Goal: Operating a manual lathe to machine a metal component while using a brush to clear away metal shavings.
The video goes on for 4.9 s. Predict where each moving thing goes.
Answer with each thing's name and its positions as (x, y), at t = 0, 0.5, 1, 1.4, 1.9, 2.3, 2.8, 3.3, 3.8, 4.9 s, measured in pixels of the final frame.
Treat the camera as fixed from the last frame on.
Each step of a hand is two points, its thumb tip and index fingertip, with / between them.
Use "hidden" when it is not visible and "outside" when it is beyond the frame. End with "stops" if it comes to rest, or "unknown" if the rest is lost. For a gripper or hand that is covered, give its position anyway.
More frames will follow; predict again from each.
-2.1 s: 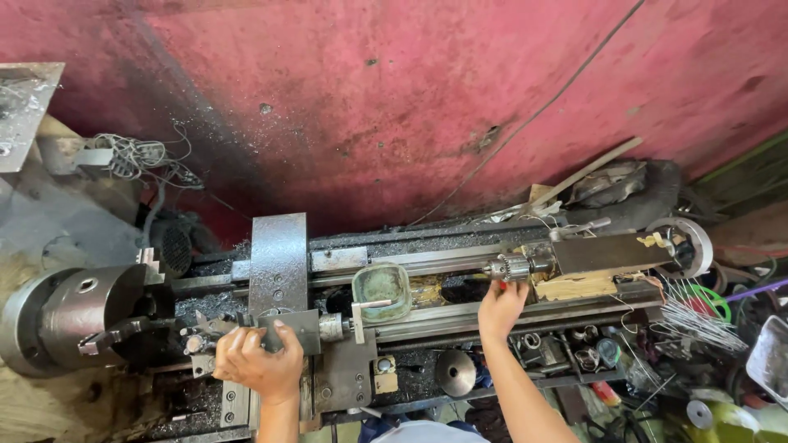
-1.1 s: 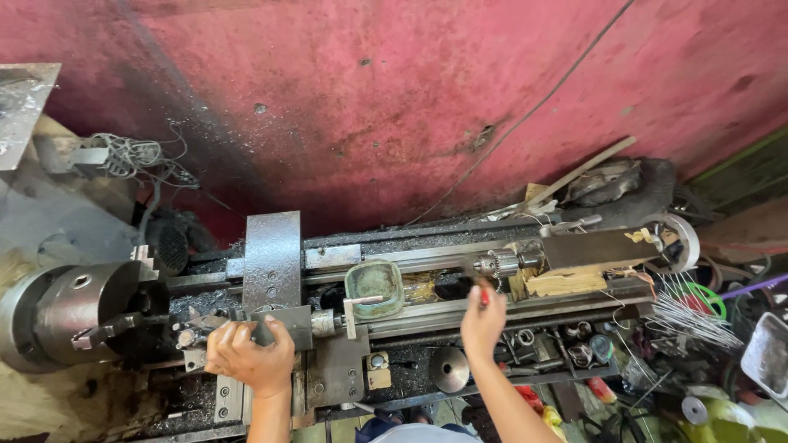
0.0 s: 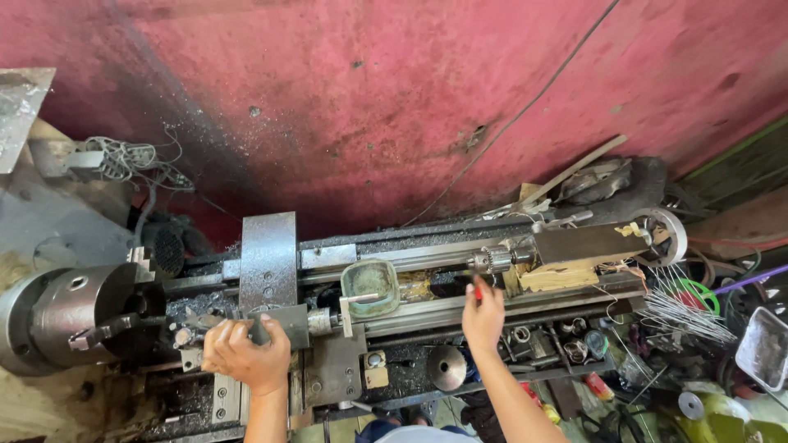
red-tipped paintbrush: (477, 283) (506, 281) (423, 286) (482, 279) (463, 284) (485, 313) (497, 302) (396, 317) (390, 316) (388, 316)
left hand: (256, 319)/(244, 327) (256, 319)/(244, 327) (257, 320)/(244, 327) (258, 320)/(244, 327) (258, 320)/(244, 328) (258, 318)/(243, 328) (259, 321)/(243, 327) (259, 323)/(244, 326) (257, 321)/(244, 328) (288, 338)/(264, 333)
right hand: (469, 288)/(476, 280) (501, 287)/(503, 280) (423, 293)/(421, 280) (482, 287)/(484, 283) (462, 295)/(464, 281) (492, 327)/(493, 311) (493, 333)/(499, 314) (402, 343)/(393, 326) (412, 348)/(390, 326) (496, 279)/(491, 244)

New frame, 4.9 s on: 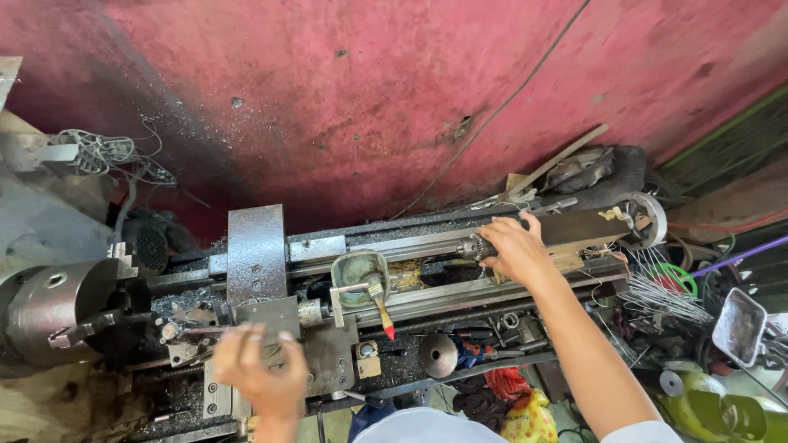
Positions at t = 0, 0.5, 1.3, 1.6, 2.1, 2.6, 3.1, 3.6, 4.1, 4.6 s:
red-tipped paintbrush: (380, 305) (380, 305) (393, 304) (444, 296) (464, 292) stops
small green plastic tub: (359, 278) (359, 278) (370, 275) (425, 269) (447, 263) stops
left hand: (278, 329)/(253, 323) (365, 329)/(350, 291) (370, 328)/(356, 289) (371, 325)/(358, 287) (373, 320)/(358, 287) (382, 297)/(375, 285) (388, 323)/(380, 319) (370, 284)/(370, 283) (371, 295)/(374, 293) (374, 318)/(376, 310)
right hand: (484, 266)/(479, 232) (405, 299)/(408, 284) (396, 281)/(397, 280) (450, 275)/(451, 272) (479, 283)/(482, 270) (496, 261)/(495, 240) (490, 264)/(488, 233) stops

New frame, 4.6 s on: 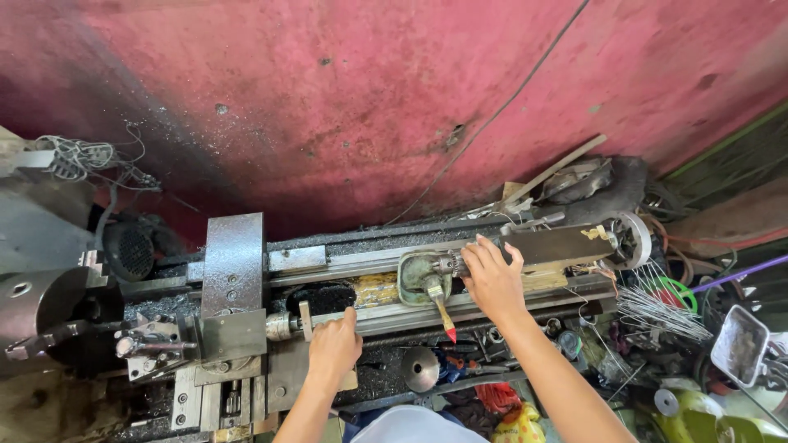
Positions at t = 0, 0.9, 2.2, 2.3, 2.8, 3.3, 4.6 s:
left hand: (348, 333)/(351, 325) (352, 299)/(348, 298) (361, 294)/(354, 298) (361, 296)/(353, 297) (372, 313)/(357, 309) (364, 312)/(359, 316) (367, 318)/(361, 328)

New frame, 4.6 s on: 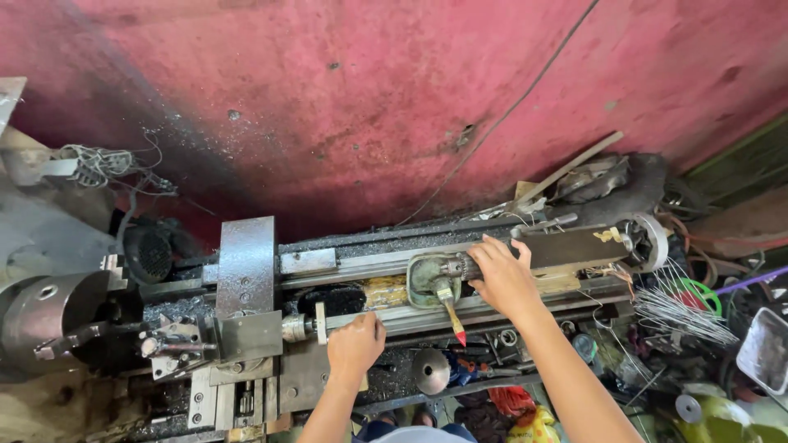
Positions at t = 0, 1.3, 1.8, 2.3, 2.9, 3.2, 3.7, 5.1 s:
left hand: (376, 321)/(370, 331) (380, 311)/(369, 301) (377, 304)/(370, 307) (370, 286)/(366, 285) (381, 323)/(376, 324) (378, 314)/(373, 319) (375, 296)/(370, 299) (380, 302)/(374, 307)

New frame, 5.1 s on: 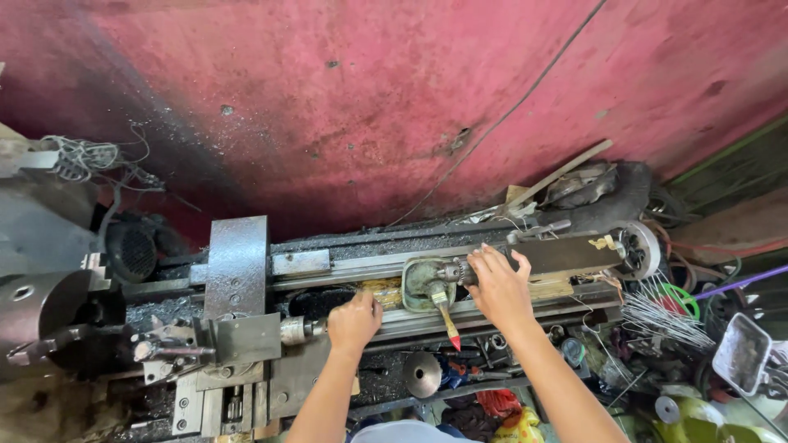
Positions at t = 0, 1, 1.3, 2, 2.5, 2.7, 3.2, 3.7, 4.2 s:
left hand: (375, 303)/(369, 308) (382, 314)/(370, 305) (381, 321)/(374, 323) (375, 295)/(366, 291) (383, 315)/(371, 306) (381, 319)/(374, 318) (376, 295)/(369, 298) (388, 281)/(373, 283) (382, 318)/(376, 322)

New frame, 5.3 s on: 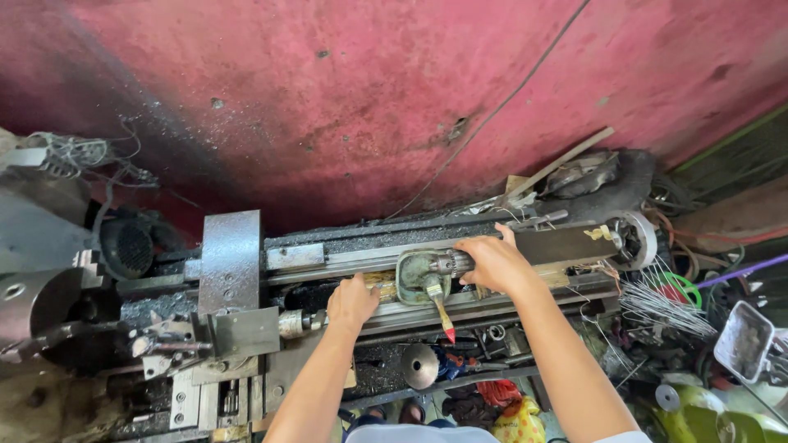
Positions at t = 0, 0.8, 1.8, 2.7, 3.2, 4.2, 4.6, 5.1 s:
left hand: (374, 291)/(362, 290) (377, 309)/(369, 301) (379, 305)/(364, 296) (373, 298)/(364, 301) (373, 288)/(361, 288) (372, 290)/(364, 294) (381, 305)/(368, 302) (381, 299)/(371, 302)

